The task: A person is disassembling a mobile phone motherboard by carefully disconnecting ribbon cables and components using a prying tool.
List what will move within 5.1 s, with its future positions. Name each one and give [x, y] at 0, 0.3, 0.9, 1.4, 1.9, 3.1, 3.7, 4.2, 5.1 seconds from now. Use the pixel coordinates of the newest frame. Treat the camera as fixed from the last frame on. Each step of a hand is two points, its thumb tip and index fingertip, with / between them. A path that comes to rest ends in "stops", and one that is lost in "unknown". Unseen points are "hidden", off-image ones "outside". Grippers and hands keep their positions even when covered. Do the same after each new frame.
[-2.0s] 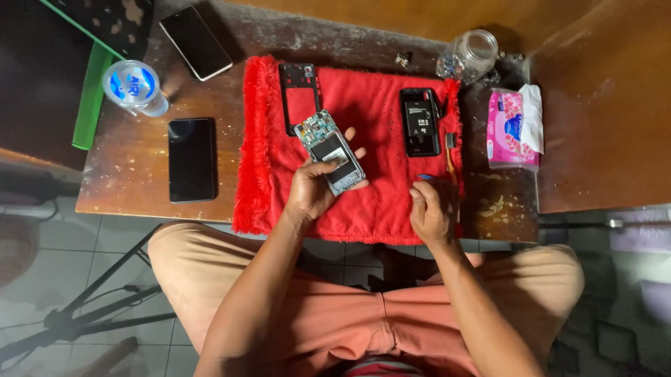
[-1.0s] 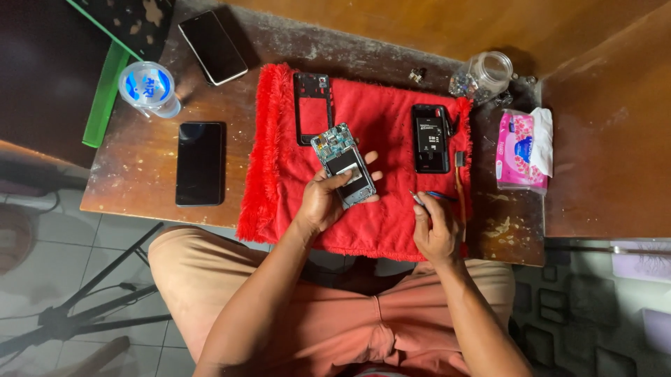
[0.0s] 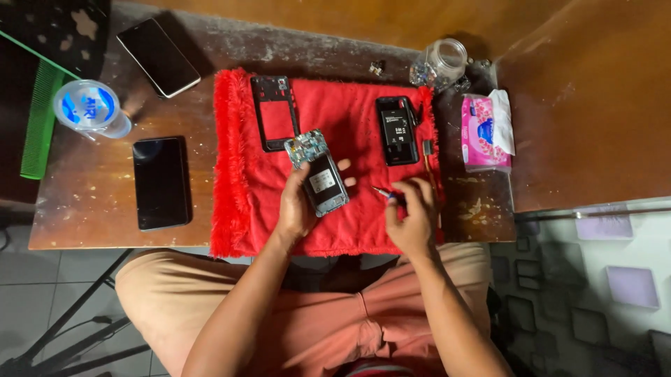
opened phone with exposed motherboard: [318, 174] [323, 177] [338, 186] stops
small blue-handled screwdriver: [389, 196] [400, 209] [400, 209] [400, 209] [400, 209] [400, 209] [400, 209] [400, 209] hidden
blue plastic prying tool: [409, 185] [408, 183] hidden hidden [361, 175] [361, 176] hidden hidden [363, 177]
left hand: [308, 164]/[323, 150] [322, 172]/[327, 158] [341, 174]/[348, 178] [345, 180]/[350, 187] [339, 177]/[349, 185] [337, 174]/[345, 177] [337, 177]/[344, 179] [336, 176]/[343, 180] [343, 180]/[350, 182]
right hand: [394, 200]/[395, 186] [405, 185]/[406, 181] [336, 171]/[329, 171] [339, 177]/[337, 173] [346, 176]/[344, 170] [350, 173]/[352, 172] [349, 173]/[349, 179] [351, 172]/[351, 179] [349, 174]/[352, 172]

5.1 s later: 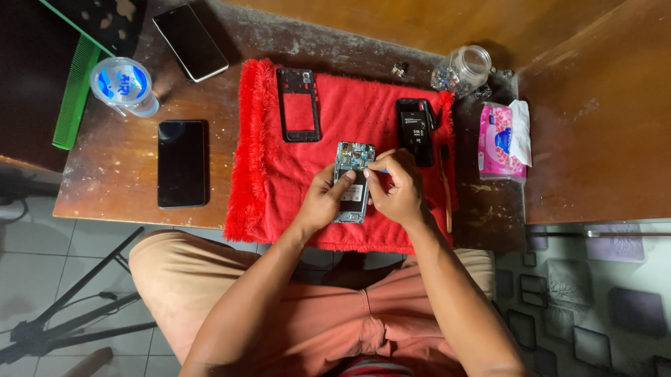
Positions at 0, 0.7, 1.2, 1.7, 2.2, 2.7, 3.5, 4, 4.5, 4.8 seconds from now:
blue plastic prying tool: [381, 172] [384, 172] [383, 173] [384, 172] [385, 173] [383, 174] [384, 159] [375, 157] stops
right hand: [366, 169]/[370, 167] [369, 172]/[372, 169] [371, 168]/[372, 168] [368, 171]/[372, 168] [369, 167]/[373, 165] [367, 174]/[372, 170] [373, 154]/[371, 152] [363, 153]/[361, 153] [364, 159]/[363, 161] [363, 153]/[361, 153]

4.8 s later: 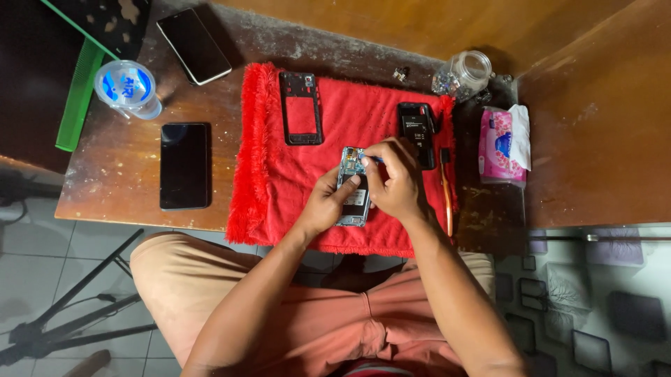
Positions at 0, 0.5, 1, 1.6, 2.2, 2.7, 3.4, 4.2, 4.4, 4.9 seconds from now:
opened phone with exposed motherboard: [354, 186] [354, 187] [353, 186] [353, 186] [352, 186] [353, 183] [352, 183] [352, 181] [351, 181] [346, 168]
small blue-handled screwdriver: hidden hidden [423, 209] [423, 209] hidden hidden hidden [408, 198] [408, 198] [393, 200]
blue plastic prying tool: [376, 160] [372, 163] [376, 162] [382, 161] [384, 155] [389, 161] [398, 162] [416, 178] stops
left hand: [363, 177]/[369, 179] [360, 178]/[367, 180] [360, 174]/[366, 178] [364, 178]/[369, 180] [365, 178]/[372, 178] [362, 173]/[366, 174] [360, 172]/[366, 172] [348, 160]/[362, 161] [348, 160]/[362, 161] [330, 161]/[352, 147]
right hand: [366, 155]/[364, 156] [360, 158]/[359, 159] [356, 160]/[357, 161] [367, 154]/[368, 154] [368, 148]/[367, 143] [388, 162]/[385, 152] [399, 164]/[397, 158] [403, 200]/[408, 193] [403, 198]/[407, 193] [393, 202]/[393, 194]

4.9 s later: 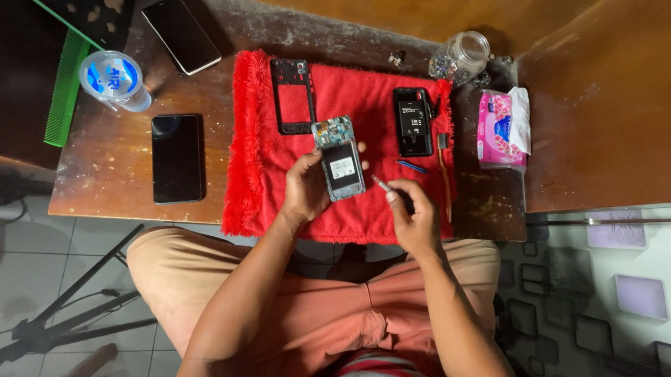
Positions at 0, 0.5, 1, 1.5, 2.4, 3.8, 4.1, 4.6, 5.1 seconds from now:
opened phone with exposed motherboard: [339, 158] [327, 151] [327, 150] [328, 152] stops
small blue-handled screwdriver: [388, 190] [359, 206] [362, 206] [361, 207] [363, 205] [350, 200] [348, 198] [357, 200] [349, 196]
left hand: [323, 152]/[345, 136] [281, 139]/[331, 128] [296, 135]/[338, 127] [298, 137]/[340, 129] [301, 137]/[343, 130] [307, 142]/[348, 138] stops
right hand: [389, 192]/[388, 184] [345, 201]/[344, 192] [347, 201]/[346, 192] [350, 202]/[348, 195] [349, 202]/[347, 193] [345, 200]/[346, 195] [348, 203]/[340, 196] [346, 200]/[344, 186] [354, 195]/[348, 193]

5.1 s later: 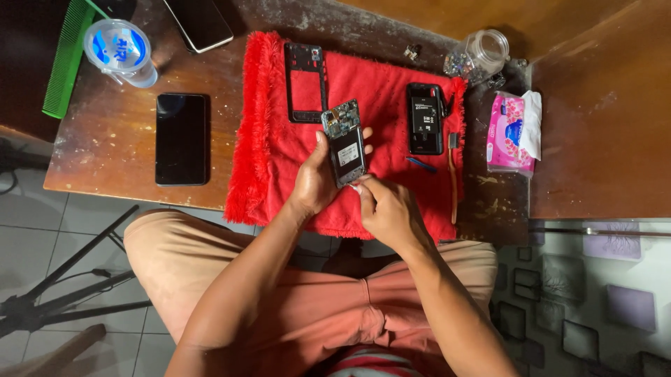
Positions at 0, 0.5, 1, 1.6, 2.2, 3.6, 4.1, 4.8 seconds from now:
opened phone with exposed motherboard: [344, 145] [344, 144] [344, 144] [345, 144] [340, 142] [347, 145] [341, 143] [320, 147]
small blue-handled screwdriver: [359, 190] [365, 192] [361, 190] [366, 194] [366, 194] [365, 192] [373, 191] [368, 85]
left hand: [318, 130]/[360, 128] [319, 128]/[359, 125] [319, 129]/[360, 127] [321, 129]/[361, 127] [312, 126]/[354, 123] [323, 130]/[361, 127] [317, 129]/[356, 126] [290, 129]/[330, 123]
right hand: [363, 189]/[356, 186] [361, 194]/[352, 185] [362, 190]/[358, 187] [359, 195]/[357, 181] [360, 193]/[352, 187] [358, 197]/[359, 178] [366, 190]/[358, 180] [359, 88]/[355, 79]

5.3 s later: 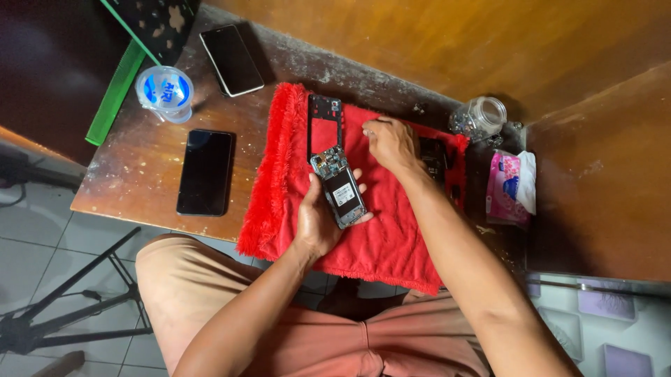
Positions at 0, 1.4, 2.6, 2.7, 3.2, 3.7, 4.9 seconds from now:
opened phone with exposed motherboard: [339, 186] [341, 181] [352, 185] [351, 184] [349, 183] stops
left hand: [312, 169]/[349, 167] [311, 169]/[356, 167] [329, 174]/[366, 173] [328, 173]/[367, 174] [326, 172]/[365, 173] [325, 172]/[364, 173] [317, 168]/[361, 169]
right hand: [368, 133]/[363, 133] [357, 234]/[352, 224] [354, 236]/[364, 232] [360, 234]/[362, 236] [355, 237]/[353, 230] stops

